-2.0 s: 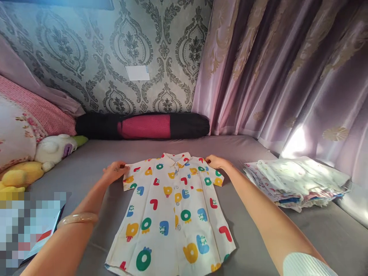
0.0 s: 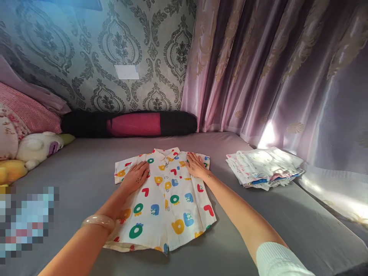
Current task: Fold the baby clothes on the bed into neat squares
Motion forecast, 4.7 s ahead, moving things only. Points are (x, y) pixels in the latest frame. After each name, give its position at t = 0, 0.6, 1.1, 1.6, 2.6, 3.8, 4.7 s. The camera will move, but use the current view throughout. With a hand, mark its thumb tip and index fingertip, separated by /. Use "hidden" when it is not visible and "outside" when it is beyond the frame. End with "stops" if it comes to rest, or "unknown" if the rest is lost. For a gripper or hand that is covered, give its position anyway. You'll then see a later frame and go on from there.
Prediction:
left hand: (148, 171)/(149, 165) (156, 195)/(158, 180) (151, 215)/(157, 197) (122, 205)/(115, 214) (118, 210)/(122, 205) (188, 168)/(186, 161) (202, 163)/(204, 165)
right hand: (186, 162)/(186, 156) (182, 185)/(182, 172) (188, 190)/(184, 181) (203, 191)/(204, 193) (203, 191)/(201, 189) (195, 202)/(195, 186) (209, 194)/(210, 197)

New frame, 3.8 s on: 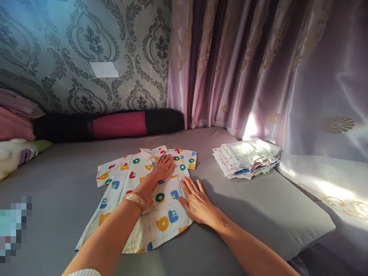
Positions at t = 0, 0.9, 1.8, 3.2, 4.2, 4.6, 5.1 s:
left hand: (174, 164)/(174, 158) (189, 158)/(191, 160) (192, 155)/(192, 155) (157, 151)/(156, 154) (154, 160)/(152, 150) (153, 158)/(151, 151) (156, 160)/(152, 152)
right hand: (179, 197)/(180, 181) (194, 188)/(196, 191) (191, 188)/(191, 186) (174, 210)/(171, 195) (164, 159)/(166, 153) (166, 157)/(168, 150) (167, 164)/(169, 156)

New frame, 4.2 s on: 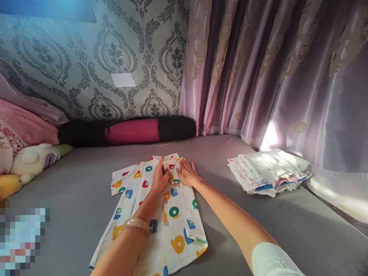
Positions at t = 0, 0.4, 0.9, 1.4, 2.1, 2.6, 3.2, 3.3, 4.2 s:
left hand: (167, 169)/(165, 158) (166, 168)/(164, 159) (169, 169)/(165, 160) (174, 169)/(173, 165) (161, 169)/(160, 162) (148, 172)/(149, 167) (127, 217)/(128, 200) (126, 222)/(127, 203) (114, 214)/(114, 216)
right hand: (177, 169)/(179, 162) (178, 166)/(180, 159) (180, 175)/(181, 166) (182, 174)/(181, 165) (169, 169)/(176, 161) (170, 170)/(176, 161) (170, 181)/(174, 170) (171, 190)/(175, 176) (169, 200)/(170, 199)

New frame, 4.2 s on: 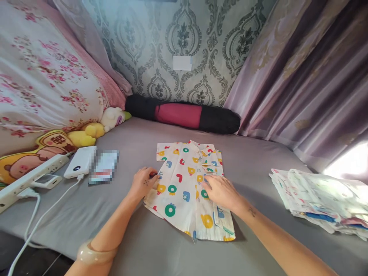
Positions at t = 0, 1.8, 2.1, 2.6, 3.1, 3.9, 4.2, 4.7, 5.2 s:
left hand: (159, 175)/(157, 177) (164, 176)/(154, 187) (165, 173)/(162, 186) (174, 188)/(175, 186) (180, 176)/(180, 176) (190, 154)/(189, 148) (190, 154)/(189, 148) (185, 152)/(189, 147) (182, 148)/(186, 145)
right hand: (204, 183)/(203, 183) (171, 144)/(171, 141) (184, 143)/(181, 138) (195, 149)/(191, 145) (202, 154)/(204, 153) (202, 156)/(207, 151) (202, 157)/(207, 150) (196, 157)/(192, 156) (192, 164)/(186, 163)

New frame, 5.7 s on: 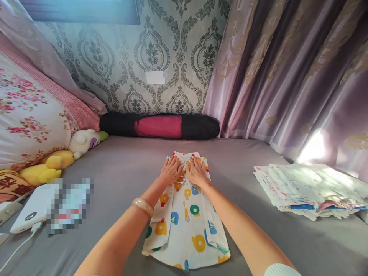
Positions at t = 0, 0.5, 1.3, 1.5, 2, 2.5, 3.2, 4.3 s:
left hand: (181, 167)/(180, 160) (183, 170)/(180, 162) (184, 162)/(181, 155) (182, 160)/(180, 155) (181, 162)/(180, 156) (181, 170)/(181, 163) (182, 179)/(181, 169) (178, 215)/(179, 195)
right hand: (187, 166)/(191, 159) (186, 167)/(191, 160) (189, 161)/(193, 155) (188, 160)/(190, 154) (184, 162)/(183, 155) (185, 169)/(184, 161) (187, 178)/(188, 168) (194, 208)/(192, 191)

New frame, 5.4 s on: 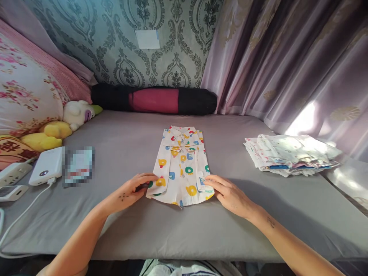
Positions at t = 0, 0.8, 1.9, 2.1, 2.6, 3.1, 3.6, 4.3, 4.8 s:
white baby shirt with colorful letters: (181, 163) (182, 155) (183, 152) stops
left hand: (148, 187)/(159, 180) (156, 173)/(155, 178) (178, 173)/(182, 160) (177, 174)/(181, 161) (174, 173)/(180, 162) unknown
right hand: (218, 190)/(202, 183) (210, 174)/(213, 183) (182, 183)/(178, 167) (183, 183)/(178, 169) (187, 178)/(180, 167) (189, 179)/(181, 169) (196, 175)/(188, 165) (195, 174)/(189, 164) (182, 174)/(182, 159)

